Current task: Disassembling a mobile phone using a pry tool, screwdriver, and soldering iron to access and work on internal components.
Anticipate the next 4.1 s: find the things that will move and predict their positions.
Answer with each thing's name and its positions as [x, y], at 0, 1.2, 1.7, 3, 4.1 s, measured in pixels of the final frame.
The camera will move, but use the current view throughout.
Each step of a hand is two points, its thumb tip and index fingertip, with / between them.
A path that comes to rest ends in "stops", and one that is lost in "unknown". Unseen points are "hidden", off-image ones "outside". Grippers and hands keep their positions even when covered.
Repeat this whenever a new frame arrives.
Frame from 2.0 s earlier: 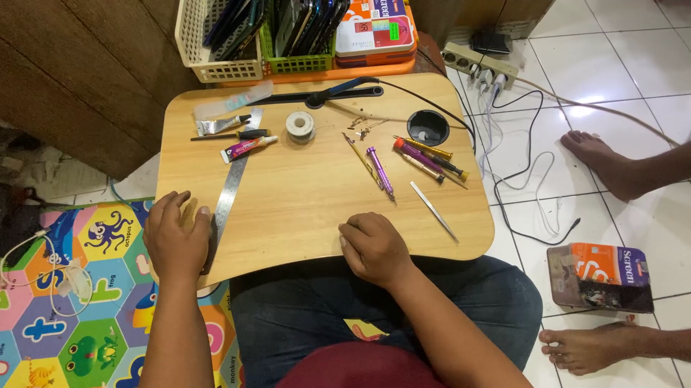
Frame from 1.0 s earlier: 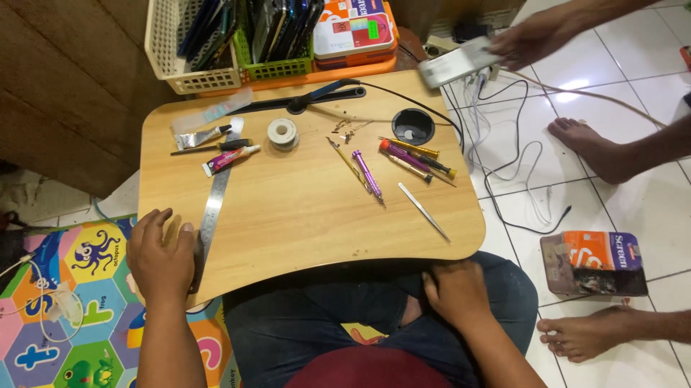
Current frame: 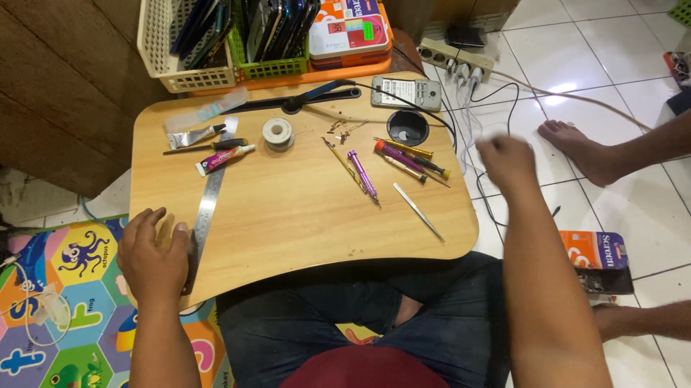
grey phone with back cover off: [406, 94] [387, 169] [343, 225] [312, 226] [312, 223]
left hand: [178, 228]/[165, 212] [188, 254]/[171, 234] [292, 256]/[288, 226] [290, 257]/[269, 209] [275, 244]/[263, 228]
right hand: [480, 139]/[488, 163] [433, 158]/[439, 157] [382, 207]/[386, 201] [352, 233]/[354, 211] [357, 229]/[359, 205]

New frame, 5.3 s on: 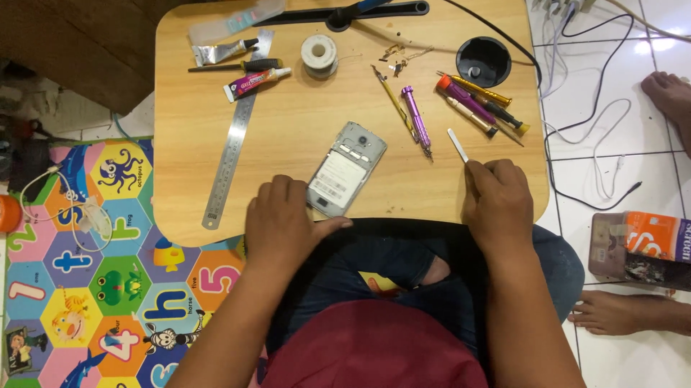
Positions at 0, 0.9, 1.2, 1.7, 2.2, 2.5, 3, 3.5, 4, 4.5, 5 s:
grey phone with back cover off: [347, 169] [381, 170] [366, 182] [358, 178] [361, 168] [361, 168] [359, 167] [360, 169] [357, 174] [351, 175] [357, 173]
yellow pry tool: [394, 102] [394, 102] [394, 102] [394, 102] [394, 102] [394, 102] [394, 102] [394, 102] [394, 102] [371, 72] [410, 156]
left hand: [345, 228]/[302, 191] [360, 147]/[393, 144] [324, 188]/[345, 155] [331, 208]/[324, 159] [330, 192]/[325, 163] [330, 189]/[325, 164] [325, 186]/[323, 166] [332, 195]/[324, 164] [335, 211]/[327, 169] [330, 209]/[327, 168] [336, 205]/[329, 170]
right hand: [473, 171]/[471, 169] [478, 173]/[482, 159] [476, 171]/[478, 159] [480, 167]/[477, 158] [483, 170]/[476, 160] [475, 174]/[472, 166] [362, 203]/[355, 181] [367, 208]/[360, 194] [404, 114]/[401, 112] [388, 95]/[389, 96] [418, 141]/[398, 125]

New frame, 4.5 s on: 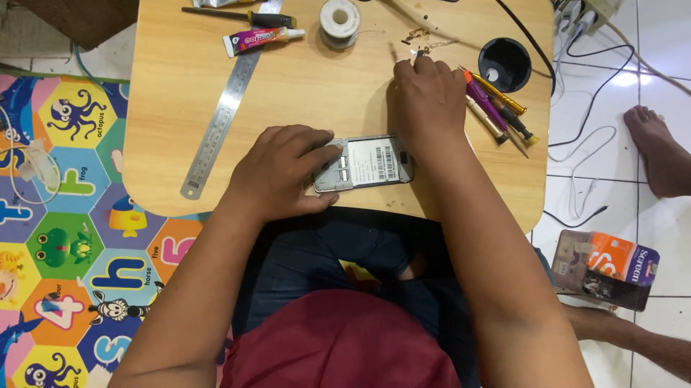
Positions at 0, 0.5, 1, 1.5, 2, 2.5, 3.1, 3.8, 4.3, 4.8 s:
grey phone with back cover off: [361, 163] [367, 162] [369, 154] [372, 151] [370, 146] [372, 146] [371, 150] [371, 154] [366, 148] [373, 152]
yellow pry tool: [394, 54] [432, 153] [465, 211] [489, 210] [494, 188] [492, 189] [486, 192] [458, 135] [414, 97] [414, 97]
left hand: [331, 196]/[337, 152] [338, 192]/[337, 154] [332, 169]/[340, 149] [328, 165]/[338, 151] [323, 158]/[334, 145] [322, 159]/[335, 144] [334, 173]/[335, 149] [331, 192]/[324, 104] [287, 129]/[301, 132] [344, 199]/[342, 142]
right hand: [408, 83]/[408, 84] [443, 138]/[426, 118] [448, 206]/[437, 200] [465, 194]/[460, 202] [477, 175]/[469, 182] [469, 175]/[464, 185] [465, 178]/[461, 182] [451, 108]/[440, 103] [455, 132]/[456, 117] [461, 151]/[472, 138]

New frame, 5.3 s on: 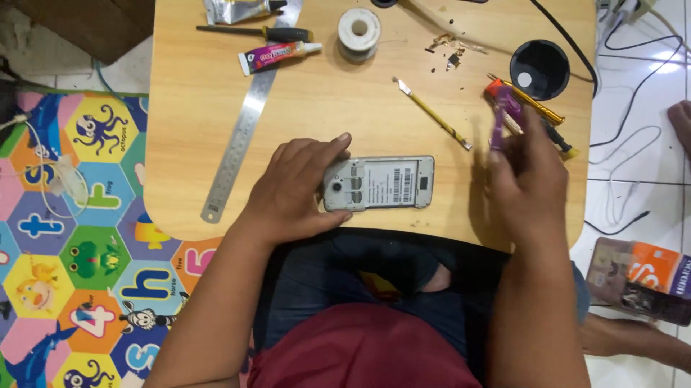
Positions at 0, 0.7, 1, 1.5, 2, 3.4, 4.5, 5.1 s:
grey phone with back cover off: [378, 182] [384, 176] [386, 173] [369, 173] [362, 169] [376, 175] [410, 172] [374, 170]
metallic purple screwdriver: [499, 121] [534, 166] [514, 161] [394, 133] [384, 147] [373, 142] [334, 154] [340, 143]
left hand: [345, 212]/[345, 139] [350, 212]/[346, 135] [351, 212]/[348, 132] [349, 214]/[348, 128] [349, 214]/[348, 127] [344, 214]/[329, 146] [331, 178]/[320, 167] [352, 199]/[333, 159]
right hand: [496, 157]/[524, 104] [513, 177]/[591, 138] [492, 166]/[572, 130] [377, 151]/[421, 92] [368, 157]/[404, 109] [375, 152]/[386, 113] [326, 162]/[316, 148] [340, 158]/[341, 108]

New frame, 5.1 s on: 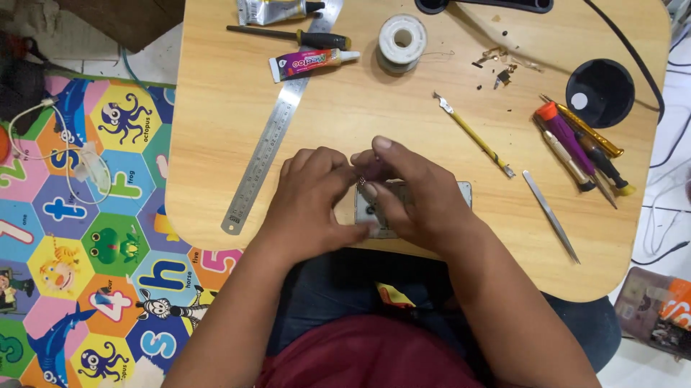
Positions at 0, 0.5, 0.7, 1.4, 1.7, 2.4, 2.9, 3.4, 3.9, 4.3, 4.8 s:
grey phone with back cover off: [408, 207] [414, 206] [411, 208] [417, 209] [417, 209] [417, 209] [420, 206] [419, 210] [432, 213] [416, 209] [418, 207]
metallic purple screwdriver: [371, 170] [360, 183] [376, 170] [387, 228] [390, 227] hidden hidden [429, 242] [557, 228] [531, 240] [513, 242]
left hand: [379, 230]/[362, 184] [370, 236]/[355, 190] [370, 248]/[364, 189] [363, 245]/[379, 186] [363, 246]/[379, 186] [364, 249]/[376, 190] [359, 239]/[377, 186] [360, 244]/[378, 184] [440, 242]/[446, 187] [460, 241]/[460, 179] [458, 236]/[459, 180]
right hand: [370, 186]/[378, 139] [361, 189]/[351, 159] [378, 186]/[381, 144] [383, 239]/[404, 210] [386, 237]/[402, 208] [360, 251]/[347, 239] [351, 254]/[348, 248] [408, 249]/[408, 221] [535, 230]/[624, 213] [505, 242]/[588, 235] [495, 245]/[556, 241]

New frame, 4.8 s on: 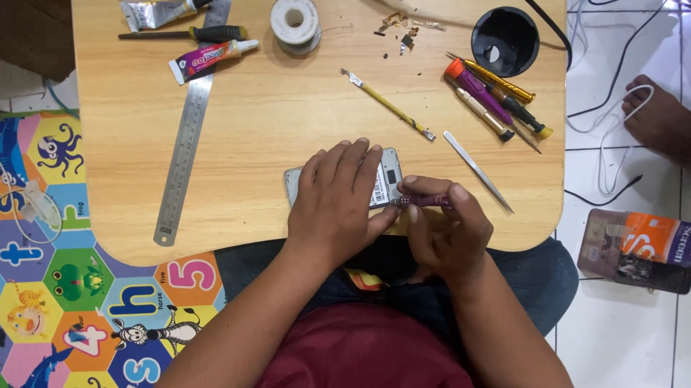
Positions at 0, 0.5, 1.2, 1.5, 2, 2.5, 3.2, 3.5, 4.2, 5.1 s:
metallic purple screwdriver: [424, 200] [397, 198] [467, 182] [449, 186] [426, 198] [425, 200] [429, 175] [429, 180] [413, 148] [426, 129]
right hand: [416, 208]/[453, 191] [391, 203]/[405, 176] [443, 194]/[533, 155] [431, 198]/[500, 159] [409, 206]/[456, 182] [406, 213]/[450, 196] [411, 183]/[467, 140] [411, 188]/[467, 145] [392, 159]/[439, 121] [410, 142]/[462, 102]

